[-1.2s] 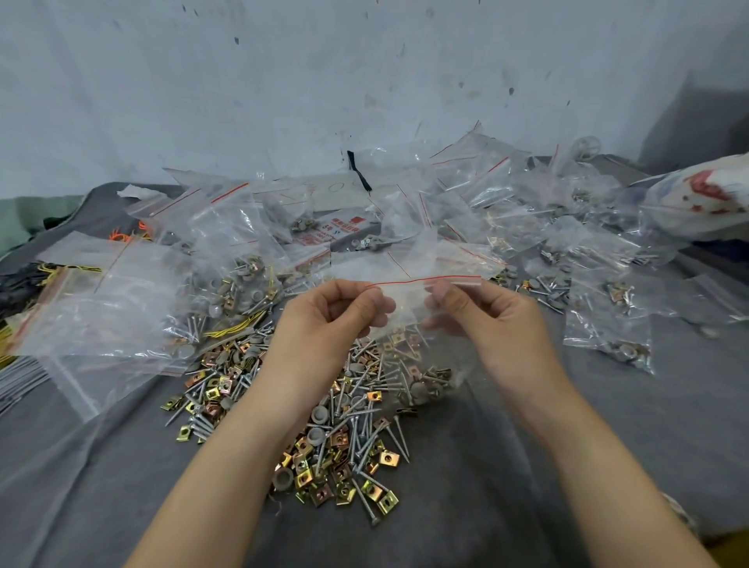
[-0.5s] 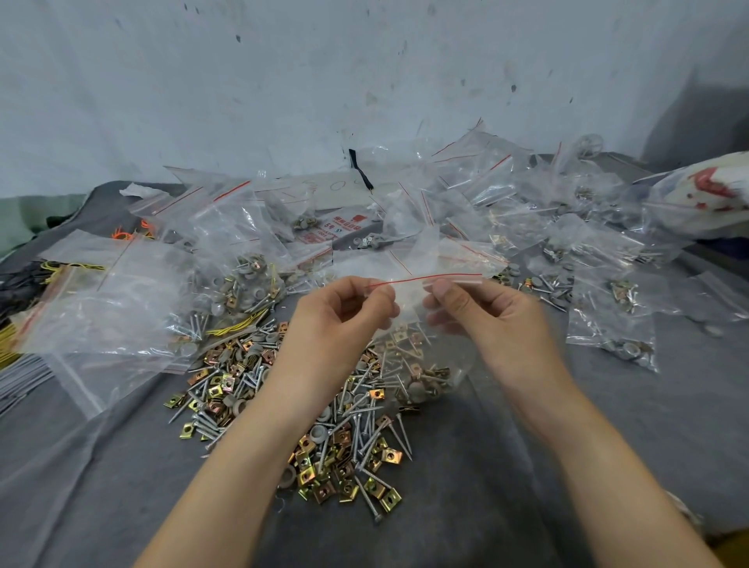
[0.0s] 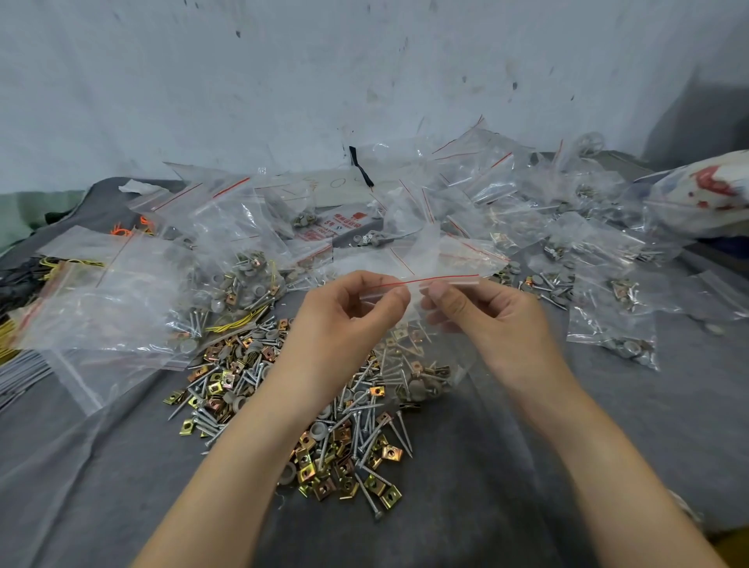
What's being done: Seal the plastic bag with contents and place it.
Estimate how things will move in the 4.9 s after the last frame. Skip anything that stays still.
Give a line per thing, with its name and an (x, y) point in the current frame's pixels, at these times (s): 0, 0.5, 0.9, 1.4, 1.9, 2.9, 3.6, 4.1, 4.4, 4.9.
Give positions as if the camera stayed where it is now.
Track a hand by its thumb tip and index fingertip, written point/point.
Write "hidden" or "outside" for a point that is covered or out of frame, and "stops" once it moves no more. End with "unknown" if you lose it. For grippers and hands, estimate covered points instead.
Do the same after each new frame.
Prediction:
clear zip bag with red seal, holding screws and clips: (418, 340) (417, 338) (415, 341) (414, 341) (415, 343) (414, 343) (433, 324) (446, 316) (439, 313) (433, 309)
left hand: (405, 289)/(408, 298) (409, 291)/(413, 297) (412, 291)/(414, 298) (417, 289)/(417, 293) (429, 289)/(430, 288) (434, 291)/(432, 296) (434, 278)/(433, 287) (414, 279)/(412, 291) (404, 268)/(398, 286) (404, 260)/(404, 280)
right hand: (437, 285)/(422, 281) (441, 283)/(430, 283) (435, 288)/(425, 283) (438, 295)/(435, 287) (434, 304)/(427, 292) (439, 301)/(431, 291) (459, 256)/(459, 271) (495, 237)/(492, 256) (495, 233)/(488, 249) (465, 236)/(462, 240)

